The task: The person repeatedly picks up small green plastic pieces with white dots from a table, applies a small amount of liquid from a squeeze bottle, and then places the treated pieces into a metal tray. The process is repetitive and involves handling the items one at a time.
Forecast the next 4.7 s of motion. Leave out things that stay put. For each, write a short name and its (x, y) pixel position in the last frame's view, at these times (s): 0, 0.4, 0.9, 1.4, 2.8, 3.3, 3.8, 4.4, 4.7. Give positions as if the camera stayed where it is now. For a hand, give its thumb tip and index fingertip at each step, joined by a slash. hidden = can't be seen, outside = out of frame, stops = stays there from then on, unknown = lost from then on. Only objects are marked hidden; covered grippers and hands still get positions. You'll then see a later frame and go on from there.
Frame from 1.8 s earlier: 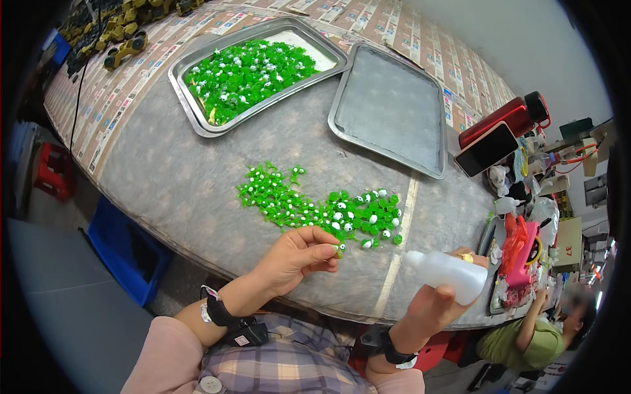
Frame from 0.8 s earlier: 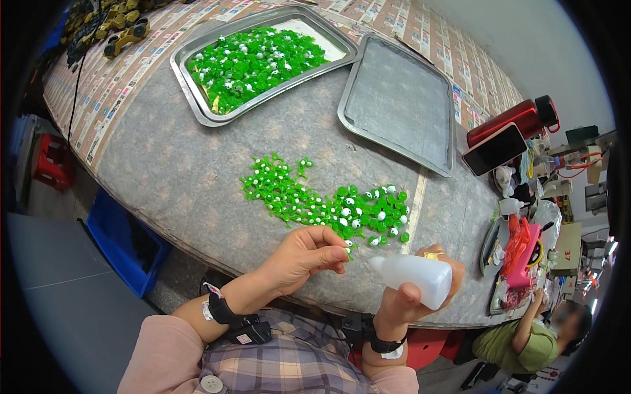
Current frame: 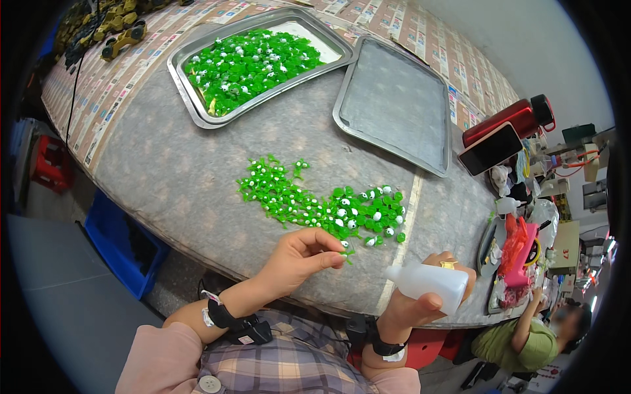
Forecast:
translucent squeeze bottle: (431, 285) (418, 280) (475, 242) (459, 235) stops
small green toy body: (346, 255) (344, 256) (341, 252) (337, 252) (344, 262) (340, 273) hidden hidden hidden
round green and white toy head: (400, 237) (400, 237) (400, 237) (400, 237) (350, 263) (344, 270) hidden hidden hidden
small green toy body: hidden hidden hidden hidden hidden hidden hidden (318, 159) (343, 218)
left hand: (338, 258)/(339, 251) (336, 259)/(339, 251) (333, 257)/(333, 247) (330, 255)/(329, 246) (338, 265)/(339, 259) (333, 276)/(332, 268) (289, 131)/(288, 117) (312, 167)/(310, 158) (331, 224)/(335, 220)
right hand: (434, 306)/(448, 269) (408, 300)/(436, 264) (475, 243)/(478, 231) (480, 241)/(495, 239) (351, 273)/(359, 256) (347, 277)/(348, 260) (395, 258)/(406, 240) (473, 250)/(488, 245) (453, 244)/(464, 235)

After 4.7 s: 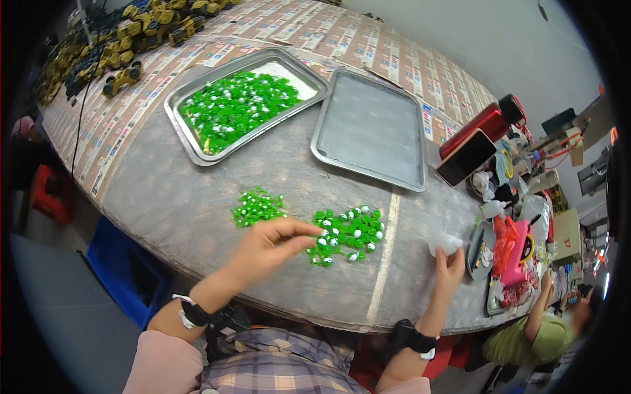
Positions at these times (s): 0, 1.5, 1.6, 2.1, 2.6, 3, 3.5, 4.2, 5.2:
translucent squeeze bottle: (443, 244) (385, 297) (382, 295) (389, 294) (390, 298) (389, 296) (440, 247) (435, 248) (435, 248)
small green toy body: (321, 234) (327, 276) (326, 276) (327, 276) (326, 275) (325, 276) (316, 263) (314, 263) (331, 282)
round green and white toy head: (361, 255) (361, 255) (361, 255) (361, 255) (361, 255) (361, 255) (361, 255) (366, 262) (336, 277)
left hand: (311, 240)/(315, 237) (320, 276)/(323, 274) (321, 276)/(321, 274) (318, 275)/(322, 276) (317, 278)/(320, 270) (317, 278)/(320, 270) (307, 266)/(309, 260) (305, 265)/(307, 260) (324, 281)/(328, 274)
right hand: (437, 252)/(449, 242) (378, 314)/(403, 289) (366, 312)/(401, 284) (378, 308)/(407, 286) (381, 311)/(409, 286) (385, 309)/(405, 285) (438, 247)/(449, 236) (365, 265)/(368, 256) (341, 284)/(343, 272)

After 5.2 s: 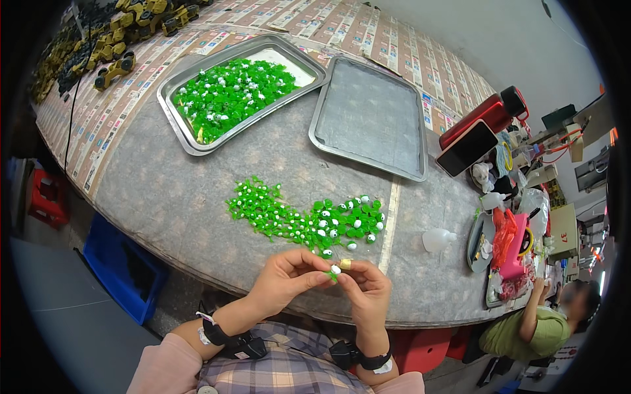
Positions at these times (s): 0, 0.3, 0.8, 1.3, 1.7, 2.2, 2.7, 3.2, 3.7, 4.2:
small green toy body: (331, 276) (332, 281) (333, 284) (331, 273) (331, 274) (334, 283) (332, 287) (286, 208) hidden hidden
round green and white toy head: (336, 270) (337, 275) (339, 282) (340, 274) (340, 276) (341, 283) (338, 285) (293, 206) hidden hidden
left hand: (323, 275)/(327, 268) (323, 281)/(326, 275) (324, 285)/(327, 279) (320, 273)/(322, 268) (322, 276)/(324, 270) (327, 285)/(328, 280) (327, 291)/(324, 283) (278, 211)/(277, 204) (305, 248)/(312, 233) (325, 283)/(333, 272)
right hand: (341, 278)/(343, 265) (345, 279)/(345, 266) (341, 284)/(340, 272) (341, 282)/(348, 267) (342, 282)/(349, 271) (342, 286)/(346, 270) (340, 287)/(338, 274) (351, 264)/(355, 255) (347, 250)/(353, 246) (395, 265)/(399, 263)

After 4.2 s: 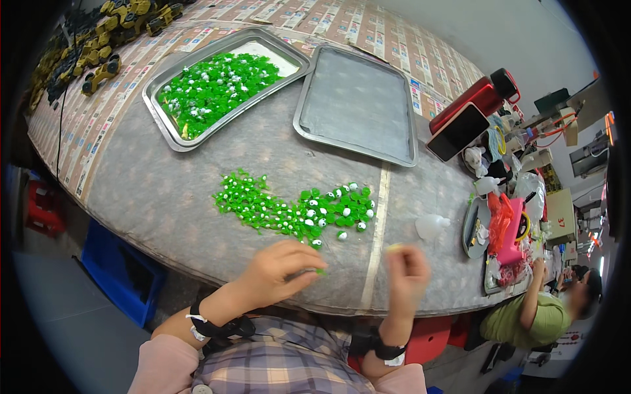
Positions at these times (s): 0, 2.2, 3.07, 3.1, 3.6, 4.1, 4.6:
translucent squeeze bottle: (430, 228) (386, 277) (413, 270) (423, 262) (434, 229) stops
small green toy body: (320, 272) (315, 261) (312, 258) (311, 256) (301, 245) (295, 245) (314, 265)
round green and white toy head: (317, 243) (317, 243) (317, 243) (317, 243) (317, 243) (317, 244) (320, 265)
left hand: (315, 274)/(322, 263) (305, 262)/(308, 261) (305, 262)/(304, 253) (304, 261)/(303, 252) (293, 248)/(292, 241) (285, 244)/(286, 239) (308, 266)/(309, 259)
right hand: (388, 254)/(392, 251) (384, 292)/(404, 269) (421, 278)/(429, 257) (436, 270)/(441, 251) (441, 228)/(456, 220) (321, 253)/(329, 240) (321, 274)/(325, 258)

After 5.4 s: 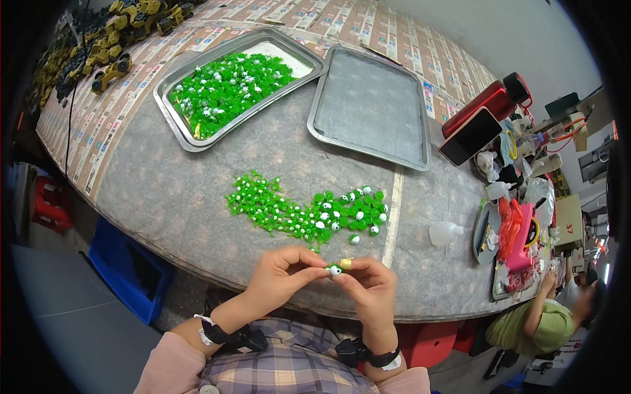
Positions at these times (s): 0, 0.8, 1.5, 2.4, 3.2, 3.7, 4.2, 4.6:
translucent squeeze bottle: (443, 233) (443, 233) (443, 233) (446, 259) (395, 290) (404, 289) (403, 291) (393, 289)
small green toy body: (329, 268) (304, 233) hidden hidden hidden hidden hidden hidden
round green and white toy head: (336, 270) (310, 231) hidden hidden hidden hidden hidden hidden
left hand: (321, 271)/(324, 266) (296, 235)/(294, 228) (317, 264)/(332, 253) (319, 267)/(327, 261) (316, 267)/(319, 265) stops
right hand: (339, 278)/(343, 264) (339, 266)/(344, 255) (334, 263)/(340, 258) (445, 274)/(453, 247) (380, 309)/(413, 279) (398, 307)/(420, 278) (405, 307)/(419, 284) (393, 306)/(411, 277)

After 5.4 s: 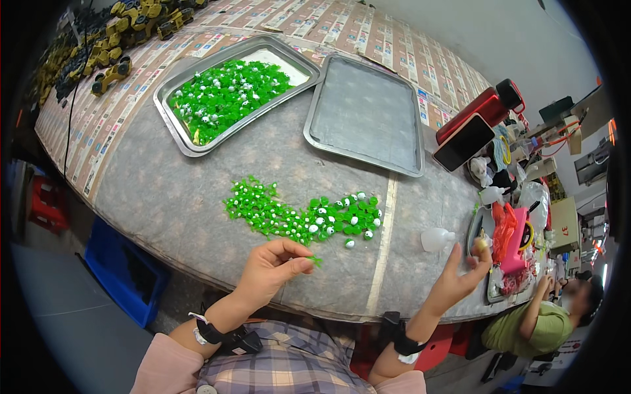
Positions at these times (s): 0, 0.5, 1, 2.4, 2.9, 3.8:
small green toy body: (314, 260) (323, 278) (328, 285) (324, 272) (330, 277) hidden
round green and white toy head: (349, 243) (346, 250) (331, 280) (332, 274) (337, 275) hidden
left hand: (306, 262)/(309, 256) (315, 278)/(316, 272) (319, 285)/(323, 278) (314, 273)/(317, 267) (323, 281)/(322, 273) (221, 127)/(213, 109)
right hand: (457, 243)/(474, 237) (347, 258)/(354, 248) (330, 286)/(332, 270) (336, 281)/(342, 268) (343, 280)/(343, 262) (324, 251)/(325, 244)

